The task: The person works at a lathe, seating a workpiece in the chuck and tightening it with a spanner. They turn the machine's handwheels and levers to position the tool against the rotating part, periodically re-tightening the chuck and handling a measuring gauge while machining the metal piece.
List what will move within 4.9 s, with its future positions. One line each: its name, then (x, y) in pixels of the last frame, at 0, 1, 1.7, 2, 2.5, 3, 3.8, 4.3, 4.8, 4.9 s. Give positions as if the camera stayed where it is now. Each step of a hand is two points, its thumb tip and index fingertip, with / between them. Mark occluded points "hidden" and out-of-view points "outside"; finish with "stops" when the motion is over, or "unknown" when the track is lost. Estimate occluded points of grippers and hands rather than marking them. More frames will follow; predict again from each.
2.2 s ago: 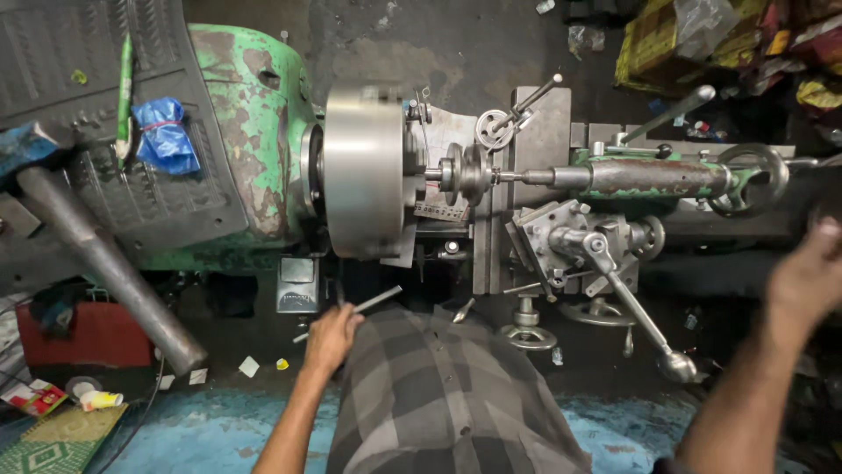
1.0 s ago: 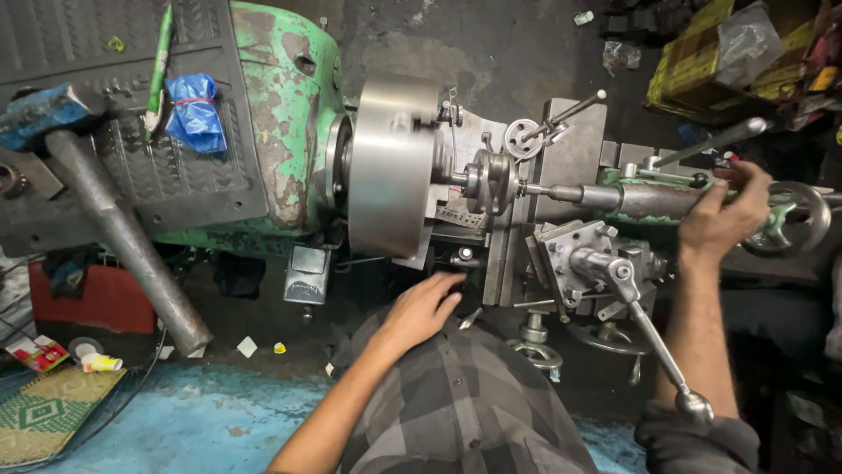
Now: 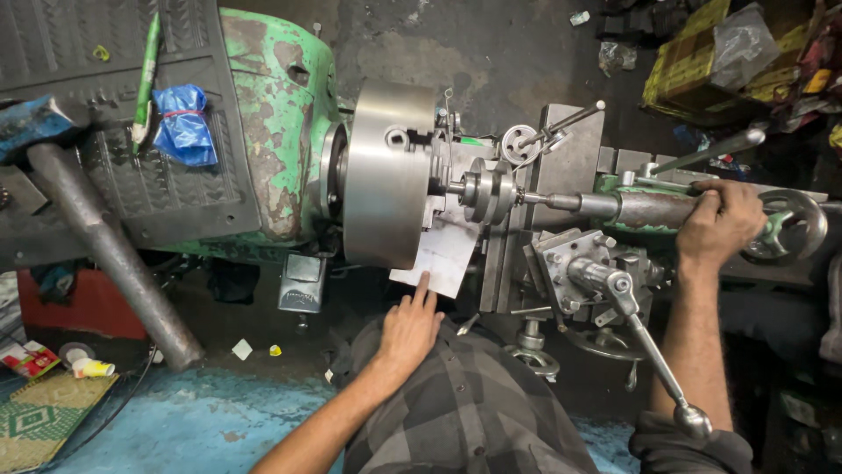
steel T-handle chuck key: hidden hidden hidden hidden hidden hidden hidden (427, 346) (455, 352) (462, 354)
left hand: (441, 316)/(432, 290) (471, 275)/(468, 239) (479, 279)/(480, 254) (354, 305)/(343, 292) (307, 287)/(279, 268) (347, 303)/(326, 273) (358, 293)/(356, 278) (420, 357)/(433, 335) (429, 316)/(427, 308) (385, 261)/(375, 254)
right hand: (710, 200)/(697, 194) (706, 194)/(697, 183) (712, 190)/(702, 185) (713, 195)/(699, 190) (712, 199)/(699, 192) (713, 201)/(701, 192) (719, 262)/(710, 240) (446, 363)/(440, 330) (454, 369)/(450, 350) (459, 368)/(458, 352)

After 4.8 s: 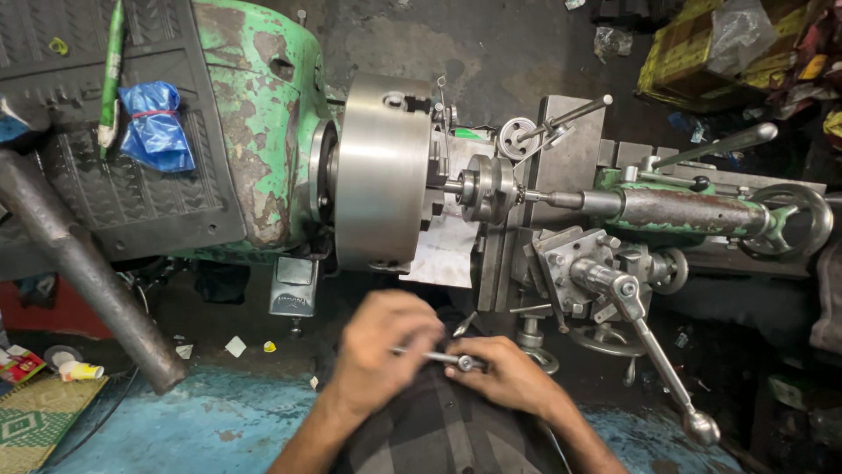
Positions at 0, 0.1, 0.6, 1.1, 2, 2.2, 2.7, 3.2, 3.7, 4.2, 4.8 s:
steel T-handle chuck key: (454, 361) (461, 360) (444, 348) (351, 287) (367, 346) (367, 346) (370, 334) (373, 339) (370, 339) (366, 337) (460, 387)
round steel lathe chuck: (383, 172) (383, 172) (390, 175) (356, 183) (381, 196) (386, 174) stops
left hand: (427, 327)/(425, 320) (380, 272)/(370, 265) (357, 242)/(340, 221) (279, 260)/(267, 239) (229, 318)/(260, 280) (275, 319)/(298, 308) (313, 380)/(319, 379) (342, 381)/(338, 390) (338, 372)/(333, 383) (289, 386)/(333, 383) (282, 282)/(266, 277)
right hand: (453, 376)/(448, 356) (457, 374)/(457, 357) (439, 352)/(440, 348) (344, 312)/(344, 289) (386, 340)/(366, 300) (391, 360)/(369, 315) (382, 384)/(364, 355) (372, 379)/(358, 369) (365, 378)/(357, 369) (373, 381)/(363, 364) (455, 397)/(457, 380)

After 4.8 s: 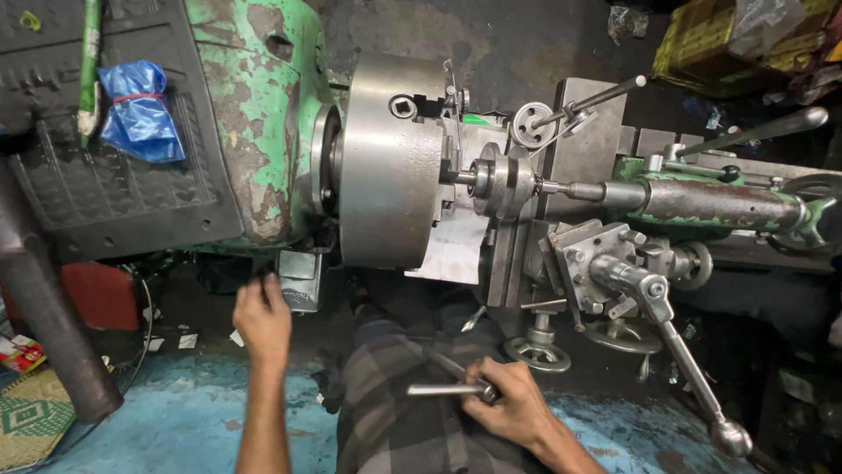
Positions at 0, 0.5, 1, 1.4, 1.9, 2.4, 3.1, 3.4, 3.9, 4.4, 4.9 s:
steel T-handle chuck key: (471, 388) (468, 392) (433, 375) (363, 325) hidden hidden hidden hidden hidden hidden hidden
left hand: (284, 277)/(267, 271) (321, 297)/(269, 259) (425, 380)/(426, 334) (381, 329)/(373, 326) (339, 257)/(337, 247) (400, 294)/(401, 290) (361, 79)/(339, 37) (360, 83)/(353, 42) (359, 98)/(372, 81) (348, 94)/(340, 64) (355, 203)/(341, 200)
right hand: (467, 398)/(468, 381) (470, 402)/(473, 384) (439, 397)/(435, 371) (743, 358)/(743, 334) outside/(822, 221) (807, 214)/(827, 200) (757, 193)/(742, 184) (756, 196)/(741, 189) outside/(830, 431) (318, 289)/(314, 270) (315, 298)/(313, 288)

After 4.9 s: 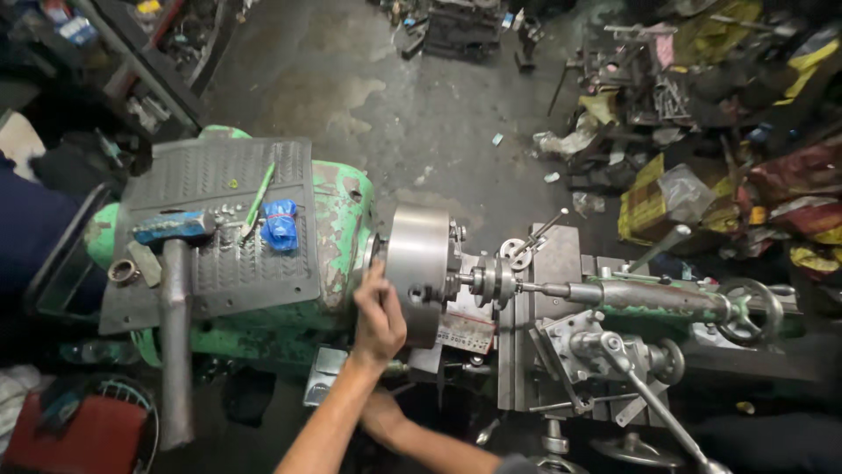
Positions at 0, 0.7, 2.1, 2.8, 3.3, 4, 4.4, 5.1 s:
steel T-handle chuck key: hidden (503, 290) (432, 207) (427, 216) (425, 216) (433, 214) (435, 207) (429, 213)
left hand: (392, 288)/(385, 282) (385, 335)/(389, 323) (431, 220)/(426, 195) (438, 230)/(434, 198) (447, 230)/(446, 192) (443, 229)/(446, 197) (446, 226)/(438, 198) (444, 229)/(448, 190)
right hand: (341, 402)/(339, 394) (481, 308)/(498, 299) (674, 455)/(641, 394) (434, 253)/(464, 253) (443, 229)/(467, 266) (457, 238)/(457, 246) (449, 258)/(448, 227) (435, 231)/(453, 240)

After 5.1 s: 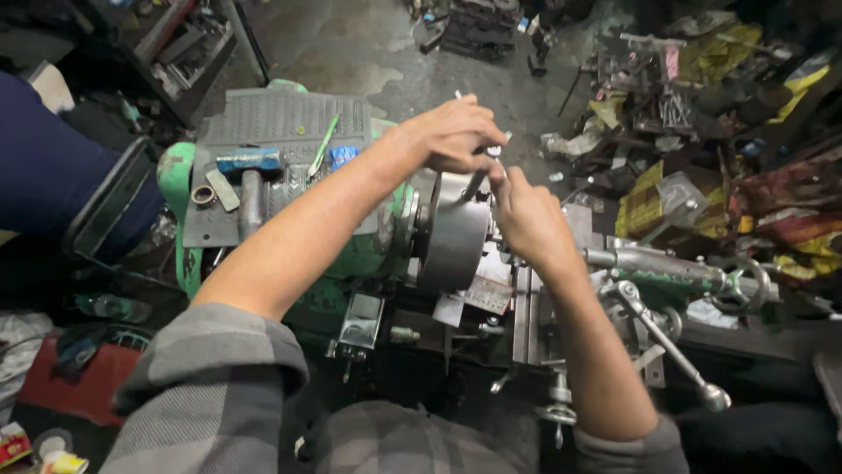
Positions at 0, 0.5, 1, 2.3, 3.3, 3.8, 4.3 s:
steel T-handle chuck key: (487, 161) (462, 315) (486, 313) (465, 278) (467, 299) (462, 296) (593, 332)
left hand: (496, 177)/(499, 147) (448, 328)/(458, 300) (434, 237)/(421, 209) (355, 310)/(389, 300) (354, 344)/(371, 339) (333, 341)/(371, 320) (387, 321)/(360, 310)
right hand: (499, 169)/(507, 183) (464, 345)/(484, 295) (501, 338)/(488, 324) (532, 296)/(471, 290) (466, 404)/(430, 395) (534, 344)/(488, 341) (610, 342)/(593, 328)

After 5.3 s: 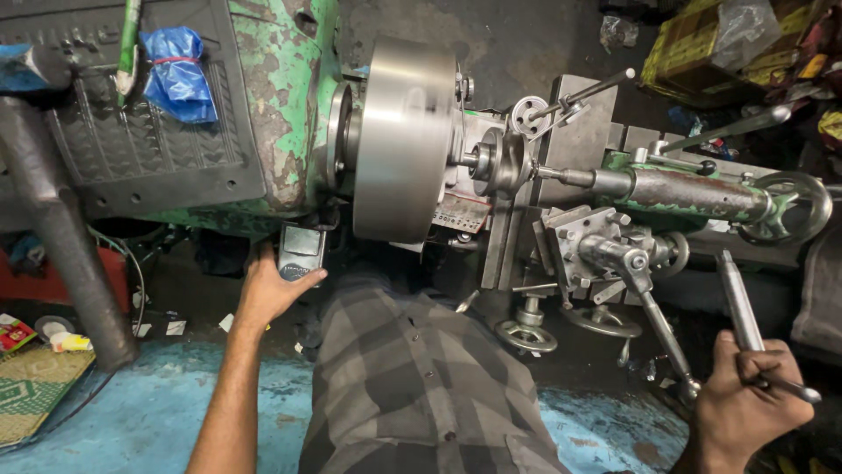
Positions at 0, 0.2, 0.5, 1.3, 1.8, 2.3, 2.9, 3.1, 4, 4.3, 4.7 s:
steel T-handle chuck key: (750, 342) (745, 338) (735, 336) (702, 336) (707, 344) (708, 348) (712, 352) (714, 358) (712, 352) (732, 360) (471, 312)
left hand: (321, 273)/(276, 236) (323, 270)/(276, 233) (329, 263)/(281, 231) (328, 260)/(277, 227) (329, 263)/(279, 231) (328, 262)/(279, 231) (365, 223)/(345, 181) (376, 123)/(360, 63) (365, 251)/(343, 247) (360, 235)/(351, 214) (366, 228)/(369, 211)
right hand: (727, 337)/(729, 379) (724, 341)/(729, 379) (721, 335)/(727, 376) (694, 338)/(703, 371) (690, 354)/(694, 375) (685, 361)/(695, 382) (697, 365)/(701, 365) (700, 372)/(702, 367) (688, 369)/(687, 394) (686, 361)/(688, 378) (462, 309)/(470, 316)

